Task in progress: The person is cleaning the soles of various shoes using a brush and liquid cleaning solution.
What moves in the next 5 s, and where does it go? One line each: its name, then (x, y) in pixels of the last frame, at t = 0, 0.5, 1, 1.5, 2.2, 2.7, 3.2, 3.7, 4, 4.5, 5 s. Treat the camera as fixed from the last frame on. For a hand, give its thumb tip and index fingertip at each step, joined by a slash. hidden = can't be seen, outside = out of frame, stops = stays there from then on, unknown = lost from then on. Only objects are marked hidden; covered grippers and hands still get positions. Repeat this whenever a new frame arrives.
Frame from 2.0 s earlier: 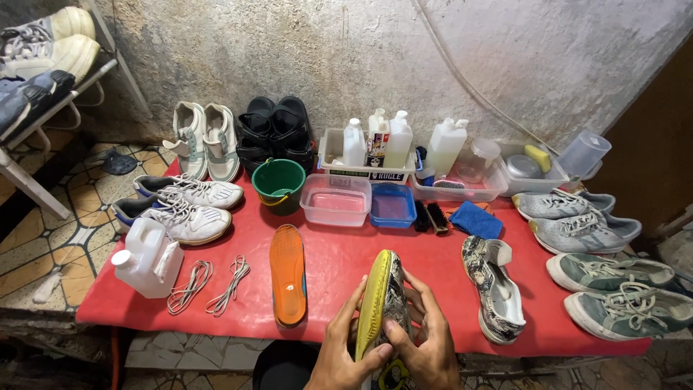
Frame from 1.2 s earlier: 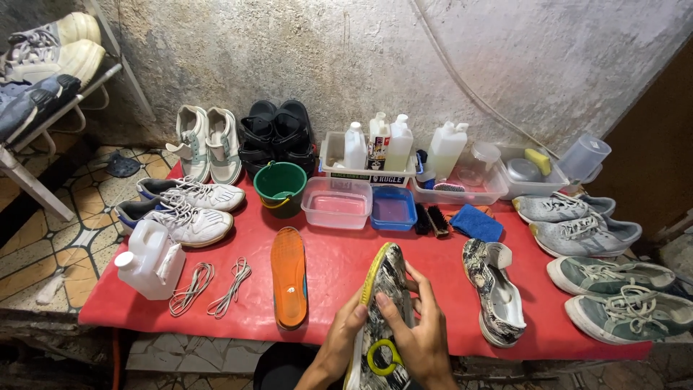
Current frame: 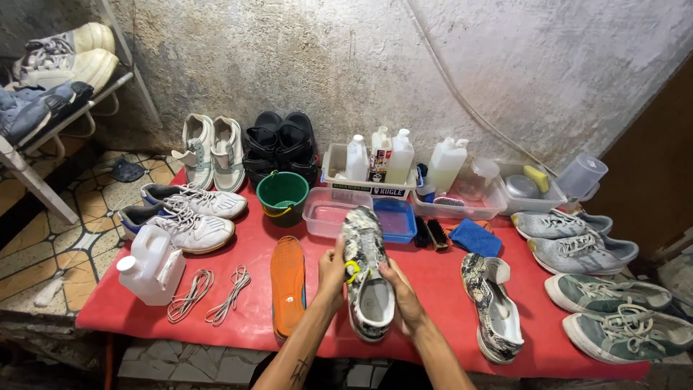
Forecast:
black-and-white patterned sneaker with yellow sole: (367, 274) (361, 261) (367, 267) (369, 272) (371, 272) (354, 275) stops
black shoe brush: (421, 232) (421, 232) (421, 232) (421, 232) (421, 232) (421, 232) (421, 232) (421, 232) (424, 229) (435, 248) (405, 206)
left hand: (342, 236)/(348, 254) (366, 258)/(366, 249) (369, 269)/(369, 254) (377, 275)/(373, 251) (363, 306)/(358, 258) (338, 302)/(344, 260) (339, 300)/(342, 256) stops
right hand: (380, 265)/(370, 251) (372, 273)/(379, 249) (379, 272)/(386, 247) (383, 275)/(385, 261) (370, 284)/(390, 272) (449, 268)/(434, 265) (431, 250)/(451, 240) (411, 239)/(433, 241) (426, 237)/(439, 236) (429, 248)/(442, 240) (403, 213)/(406, 198)

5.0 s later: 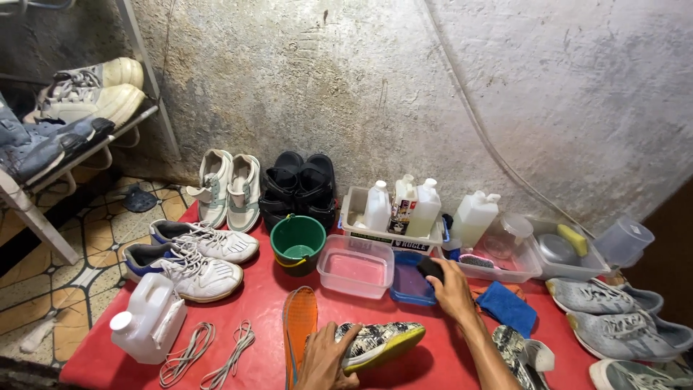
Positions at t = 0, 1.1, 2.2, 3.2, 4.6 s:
black-and-white patterned sneaker with yellow sole: (374, 346) (375, 344) (374, 344) (372, 344) (376, 362)
black shoe brush: (431, 269) (410, 281) (428, 266) (440, 279) (435, 313)
left hand: (350, 379)/(361, 323) (369, 368)/(360, 321) (363, 364)/(359, 321) (353, 378)/(360, 322) (369, 341)/(360, 337)
right hand: (429, 276)/(432, 258) (412, 287)/(410, 269) (424, 272)/(437, 265) (434, 287)/(452, 279) (442, 316)/(450, 308)

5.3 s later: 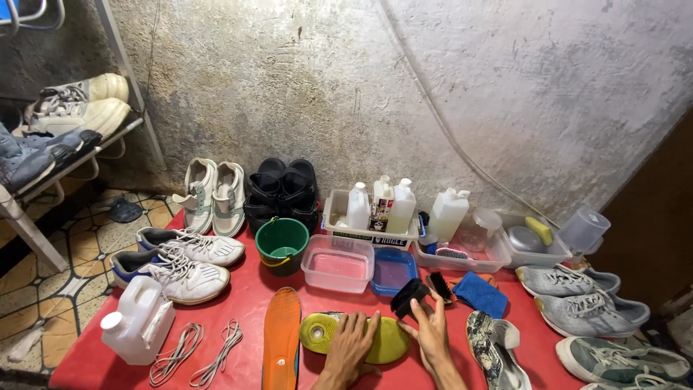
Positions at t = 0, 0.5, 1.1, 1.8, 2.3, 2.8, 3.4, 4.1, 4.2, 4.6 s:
black shoe brush: (409, 298) (384, 343) (404, 346) (388, 364) (393, 365) (408, 352) (403, 354) (388, 364) (400, 348) (394, 350)
left hand: (380, 377)/(377, 311) (358, 376)/(369, 320) (364, 376)/(369, 321) (362, 374)/(371, 320) (368, 376)/(371, 320) (366, 376)/(372, 321) (363, 373)/(371, 321) (363, 372)/(370, 320) (367, 374)/(371, 321) (369, 377)/(370, 321)
right hand: (414, 301)/(423, 290) (388, 355)/(380, 329) (389, 356)/(396, 335) (371, 384)/(381, 355) (379, 386)/(387, 352) (390, 367)/(405, 335) (385, 369)/(399, 337) outside/(383, 349) (382, 365)/(399, 335) (375, 367)/(394, 335)

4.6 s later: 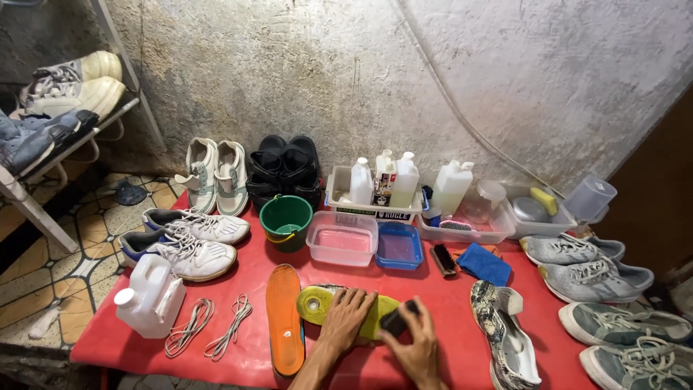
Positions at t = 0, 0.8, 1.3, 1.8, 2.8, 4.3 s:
black shoe brush: (398, 319) (396, 338) (408, 322) (417, 319) (415, 308) (418, 315)
right hand: (380, 334)/(398, 305) (384, 360)/(389, 325) (391, 337)/(404, 313) (400, 332)/(416, 309) (399, 321)/(411, 298) (399, 327)/(415, 305)

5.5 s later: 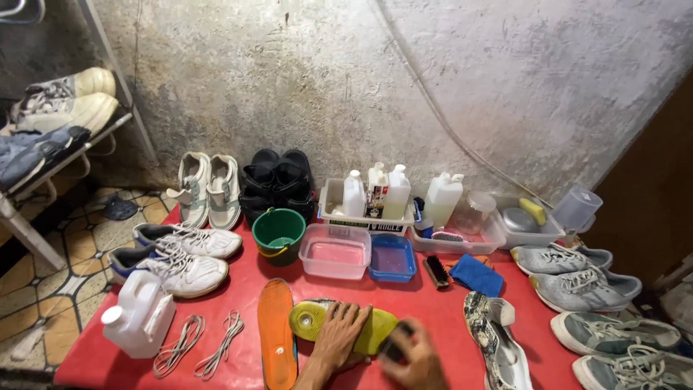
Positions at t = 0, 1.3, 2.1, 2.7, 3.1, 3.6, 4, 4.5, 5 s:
black shoe brush: (395, 340) (397, 334) (386, 353) (396, 345) (414, 330) (402, 333) (411, 322) (406, 327) (397, 341)
left hand: (370, 362)/(370, 305) (357, 343)/(371, 300) (363, 360)/(370, 301) (362, 361)/(370, 302) (362, 361)/(370, 301) (363, 363)/(369, 301) (370, 362)/(369, 303) stops
right hand: (380, 360)/(388, 330) (383, 352)/(391, 324) (373, 376)/(378, 345) (381, 364)/(384, 333) (397, 339)/(410, 321) (386, 348)/(394, 323) (396, 332)/(408, 314) (390, 340)/(399, 316) (383, 361)/(390, 333)

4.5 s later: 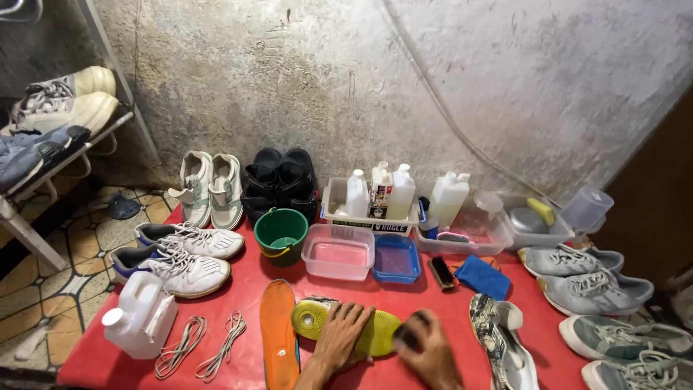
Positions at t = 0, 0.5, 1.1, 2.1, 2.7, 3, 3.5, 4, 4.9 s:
black shoe brush: (410, 331) (401, 346) (403, 342) (406, 344) (411, 342) (406, 345) (393, 358) (400, 347) (396, 350)
right hand: (394, 345)/(404, 320) (387, 366)/(393, 338) (385, 358)/(397, 332) (385, 362)/(410, 334) (395, 352)/(417, 324) (391, 359)/(403, 331) (391, 363)/(383, 345) (384, 366)/(389, 336) (380, 368)/(385, 337)

